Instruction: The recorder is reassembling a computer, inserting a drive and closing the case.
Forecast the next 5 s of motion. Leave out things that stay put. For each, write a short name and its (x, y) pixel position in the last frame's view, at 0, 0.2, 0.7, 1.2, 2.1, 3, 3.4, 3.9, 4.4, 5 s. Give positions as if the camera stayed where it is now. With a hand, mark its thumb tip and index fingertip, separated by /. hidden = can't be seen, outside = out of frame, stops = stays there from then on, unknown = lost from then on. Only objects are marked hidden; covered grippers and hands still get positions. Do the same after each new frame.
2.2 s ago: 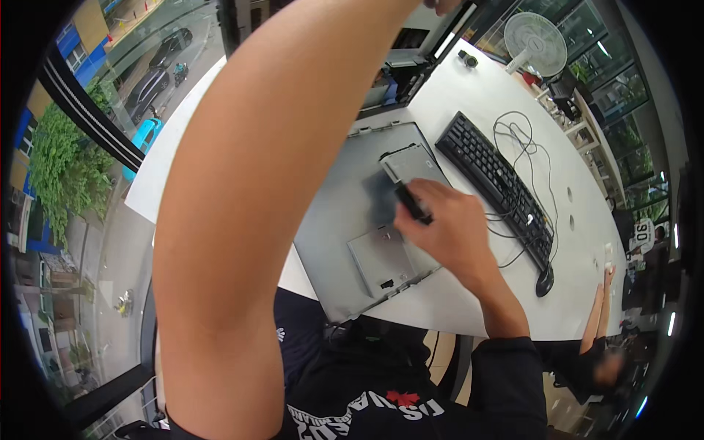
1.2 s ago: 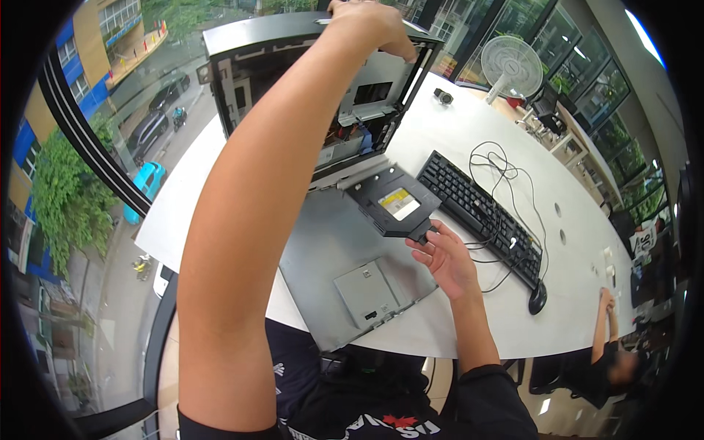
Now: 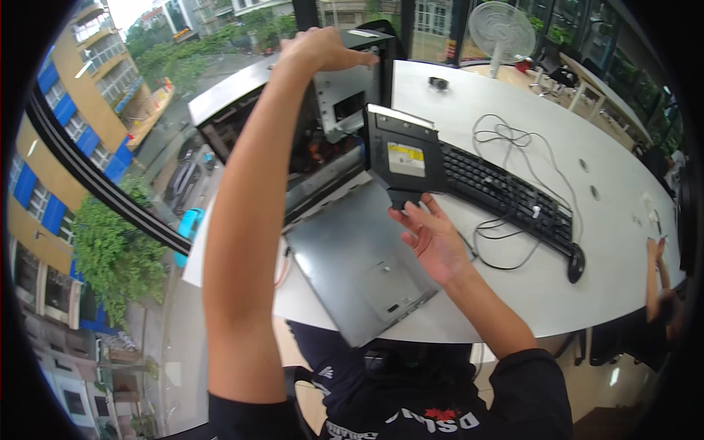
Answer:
black optical drive with yellow label: (404, 156) (370, 127) (360, 127) (380, 131) (480, 98) (487, 99) (480, 101) (479, 101) (473, 105) (473, 103)
open black desktop computer case: (303, 130) (296, 126) (288, 126) (293, 122) stops
left hand: (375, 68)/(328, 44) (371, 47)/(327, 49) (359, 70)/(327, 41) (354, 63)/(326, 48) (341, 90)/(323, 33) (337, 87)/(324, 36) (338, 89)/(321, 38) (339, 98)/(325, 42) (333, 97)/(334, 43) (377, 109)/(380, 56)
right hand: (409, 208)/(413, 194) (370, 175)/(377, 168) (346, 172)/(354, 167) (360, 171)/(367, 166) (454, 127)/(463, 134) (465, 126)/(467, 127) (458, 128)/(460, 127) (456, 131)/(457, 127) (451, 134)/(453, 132) (449, 132)/(452, 131)

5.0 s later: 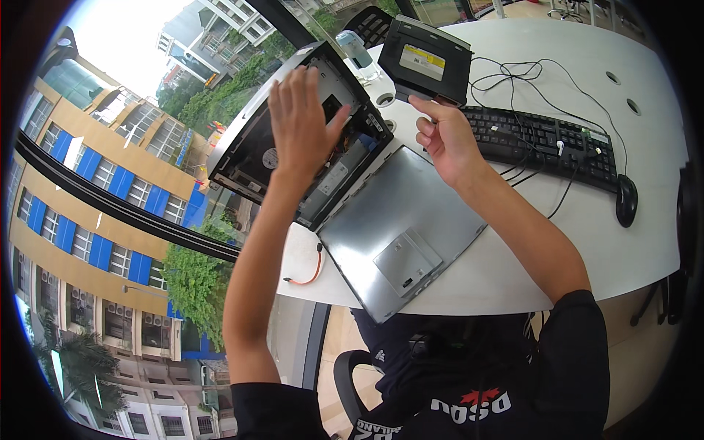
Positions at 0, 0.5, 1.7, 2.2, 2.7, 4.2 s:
black optical drive with yellow label: (425, 60) (374, 93) (375, 83) (385, 88) (333, 128) (311, 111)
left hand: (344, 107)/(315, 67) (358, 118)/(364, 121) (289, 106)/(256, 92) (289, 99)/(263, 93) (288, 104)/(265, 96) (298, 106)/(265, 96)
right hand: (412, 100)/(420, 97) (377, 142)/(377, 138) (360, 131)/(396, 47) (372, 131)/(407, 56) (332, 169)/(346, 81) (318, 147)/(338, 77)

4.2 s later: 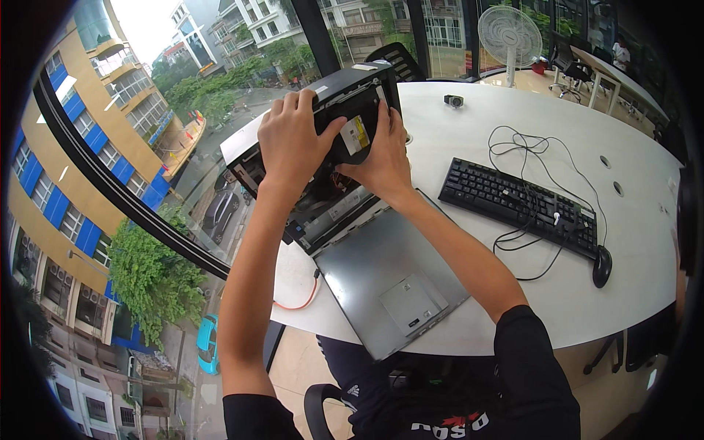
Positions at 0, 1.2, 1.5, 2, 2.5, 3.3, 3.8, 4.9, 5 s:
black optical drive with yellow label: (352, 130) (352, 127) (353, 129) (358, 126) (363, 120) (363, 124) (361, 128) (353, 130) (351, 131)
left hand: (344, 120)/(311, 97) (345, 126)/(308, 96) (347, 127)/(309, 99) (346, 121)/(314, 104) (342, 115)/(326, 99) (345, 126)/(315, 99) stops
right hand: (343, 169)/(387, 105) (340, 165)/(381, 104) (341, 164)/(385, 101) (345, 160)/(378, 102) (344, 155)/(390, 100) (355, 158)/(399, 99) (352, 164)/(395, 101) (339, 165)/(388, 109) (339, 168)/(384, 108)

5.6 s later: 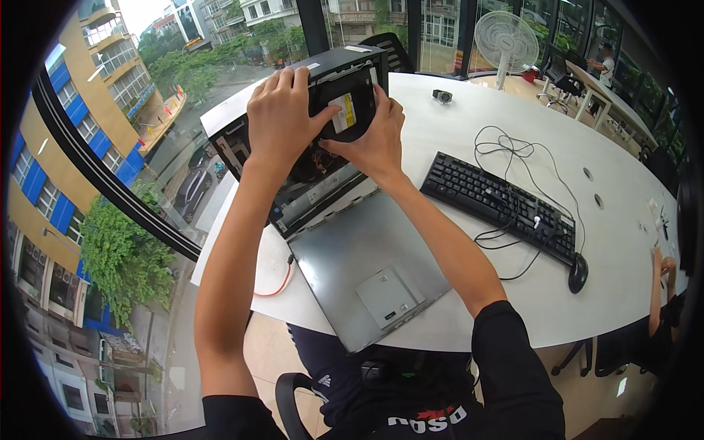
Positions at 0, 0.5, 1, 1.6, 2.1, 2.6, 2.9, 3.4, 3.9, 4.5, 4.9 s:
open black desktop computer case: (303, 143) (299, 139) (299, 138) (296, 136) (293, 136) (291, 136) (293, 134) (290, 135) (292, 133) (297, 140) (301, 146)
left hand: (335, 107)/(302, 72) (336, 106)/(303, 70) (335, 105)/(301, 71) (326, 112)/(295, 73) (351, 111)/(315, 63) (352, 109)/(319, 65) (353, 109)/(315, 64) (337, 120)/(319, 60) (339, 117)/(321, 60) (333, 125)/(326, 59) (304, 190)/(304, 160)
right hand: (326, 146)/(379, 91) (325, 143)/(379, 93) (349, 141)/(388, 91) (360, 138)/(373, 116) (360, 136)/(374, 119) (359, 137)/(383, 116) (351, 136)/(382, 101) (360, 134)/(376, 119) (369, 138)/(375, 119) (370, 138)/(378, 113) (390, 110)/(401, 87)

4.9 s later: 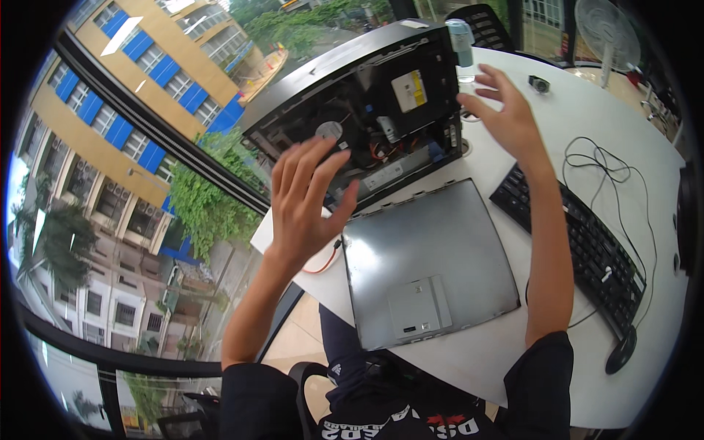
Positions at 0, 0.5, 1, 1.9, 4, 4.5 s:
open black desktop computer case: (357, 115) (357, 115) (357, 115) (357, 115) hidden (386, 158)
orange SATA cable: (324, 266) (328, 247) (366, 217) (331, 232) (405, 164) (359, 163)
left hand: (347, 182)/(342, 152) (326, 258)/(325, 252) (366, 242)/(365, 228) (321, 224)/(320, 210) unknown
right hand: (460, 96)/(479, 68) (467, 89)/(466, 69) (365, 213)/(375, 214) (353, 243)/(348, 229) (363, 174)/(361, 175) (339, 151)/(343, 144)

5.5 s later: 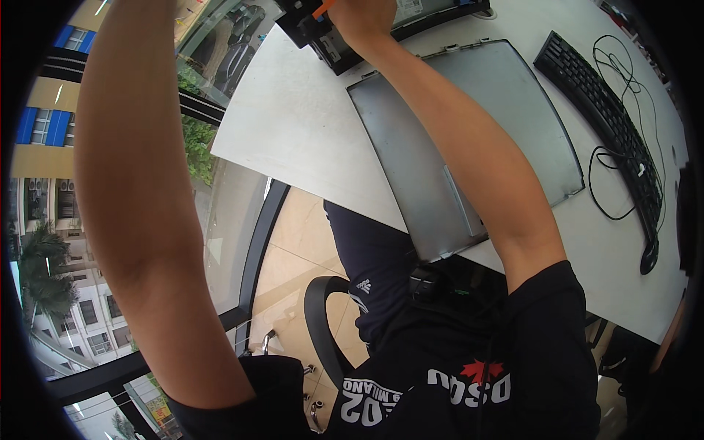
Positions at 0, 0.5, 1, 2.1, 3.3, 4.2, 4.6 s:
open black desktop computer case: (380, 20) (377, 19) (371, 18) (352, 16) (348, 18) (337, 15) (337, 10)
orange SATA cable: (323, 9) (315, 2) (302, 13) (291, 15) (275, 20) stops

